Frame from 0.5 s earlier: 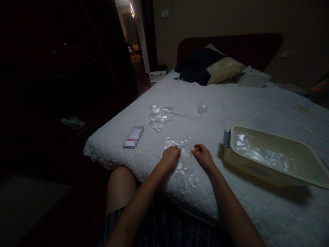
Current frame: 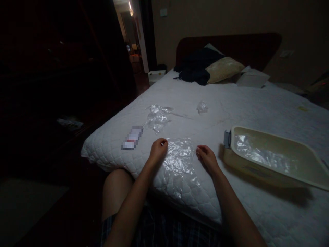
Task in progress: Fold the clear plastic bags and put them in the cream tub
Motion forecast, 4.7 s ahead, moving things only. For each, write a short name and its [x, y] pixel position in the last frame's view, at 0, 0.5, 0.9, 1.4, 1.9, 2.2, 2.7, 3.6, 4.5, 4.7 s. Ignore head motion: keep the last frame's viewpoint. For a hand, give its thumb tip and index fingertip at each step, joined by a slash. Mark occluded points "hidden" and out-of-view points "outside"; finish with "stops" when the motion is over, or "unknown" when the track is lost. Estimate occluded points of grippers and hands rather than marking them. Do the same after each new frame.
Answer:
left hand: [168, 143]/[168, 143] [166, 144]/[165, 147] [167, 146]/[167, 145] [165, 147]/[166, 146] [164, 145]/[165, 144] [171, 150]/[172, 149] [167, 148]/[168, 150] [168, 153]/[167, 152] [167, 155]/[167, 153] [168, 156]/[167, 153]
right hand: [198, 149]/[198, 147] [192, 145]/[191, 145] [192, 146]/[192, 145] [193, 148]/[192, 147] unknown

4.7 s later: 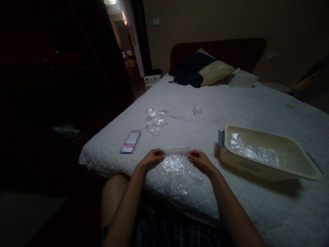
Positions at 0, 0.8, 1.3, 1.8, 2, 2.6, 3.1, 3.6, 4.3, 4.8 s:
left hand: [165, 158]/[165, 155] [162, 159]/[164, 158] [164, 157]/[165, 155] [164, 153]/[164, 153] [162, 150]/[163, 153] [166, 154]/[164, 154] [164, 151]/[163, 151] [165, 154]/[163, 151] stops

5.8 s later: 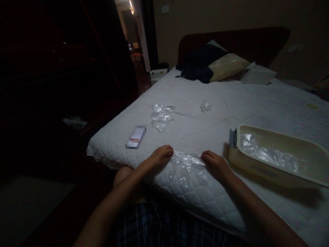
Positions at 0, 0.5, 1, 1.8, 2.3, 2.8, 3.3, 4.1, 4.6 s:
large clear plastic bag: [187, 167] [187, 167] [181, 167] [187, 165] [188, 159] [187, 161] [188, 165] [190, 166] [183, 166]
left hand: [170, 156]/[174, 157] [169, 164]/[170, 163] [175, 161]/[175, 161] [172, 158]/[171, 150] [174, 152]/[173, 149] [174, 157]/[174, 154] [173, 160]/[177, 158] [170, 172]/[178, 167] [176, 167]/[176, 168]
right hand: [206, 160]/[201, 160] [205, 159]/[202, 160] [187, 160]/[186, 160] [202, 162]/[203, 159] [202, 154]/[202, 150] [201, 158]/[202, 158] [205, 161]/[204, 160] [210, 160]/[204, 156] [193, 165]/[191, 165]

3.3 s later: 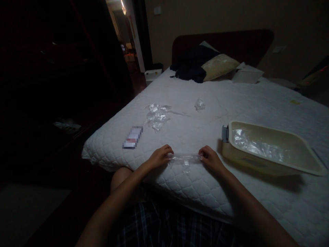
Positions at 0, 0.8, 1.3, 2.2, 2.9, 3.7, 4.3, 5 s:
large clear plastic bag: [185, 162] [187, 162] [180, 163] [185, 157] [185, 155] [182, 154] stops
left hand: [170, 158]/[174, 155] [168, 170]/[175, 164] [173, 164]/[173, 165] [171, 160]/[173, 158] [173, 158]/[177, 154] [177, 157]/[180, 154] stops
right hand: [201, 157]/[200, 156] [205, 155]/[200, 152] [190, 161]/[188, 162] [198, 157]/[194, 156] [200, 159]/[197, 156] [190, 160]/[185, 156] [192, 160]/[187, 153] [189, 156]/[187, 152]

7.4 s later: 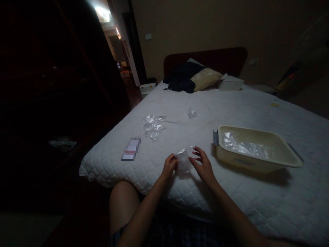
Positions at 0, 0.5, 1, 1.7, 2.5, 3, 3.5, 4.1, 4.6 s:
large clear plastic bag: [184, 162] [205, 162] [234, 136] [232, 141] [235, 147] hidden hidden hidden hidden
small clear plastic bag: [154, 136] [154, 136] [154, 136] [154, 136] [154, 136] [154, 136] [154, 136] [158, 142] [174, 151]
left hand: [178, 160]/[177, 161] [194, 157]/[194, 157] [182, 150]/[183, 151] [180, 150]/[182, 152] [180, 149]/[182, 152] [151, 149]/[153, 152] stops
right hand: [191, 157]/[195, 147] [210, 159]/[209, 160] [235, 135]/[239, 137] [235, 134]/[243, 133] [226, 141]/[223, 142] [181, 134]/[180, 132] [157, 145]/[155, 141] [161, 145]/[162, 146] [178, 145]/[178, 150]

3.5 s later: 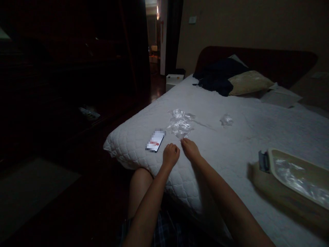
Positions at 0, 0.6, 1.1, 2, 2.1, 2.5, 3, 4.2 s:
small clear plastic bag: [181, 134] [186, 142] [203, 158] [213, 163] [213, 163] [210, 161] [209, 160] [219, 171]
left hand: [176, 148]/[178, 150] [176, 148]/[178, 151] [177, 149]/[178, 152] [213, 167]/[210, 166] [208, 163]/[206, 163] [203, 160]/[203, 157] [206, 164]/[202, 161] [204, 160]/[203, 162]
right hand: [184, 144]/[181, 139] [190, 147]/[190, 148] [212, 154]/[208, 158] [218, 165]/[216, 163] [218, 165]/[216, 163] [222, 164]/[219, 164] [216, 168]/[214, 160] [222, 165]/[220, 166]

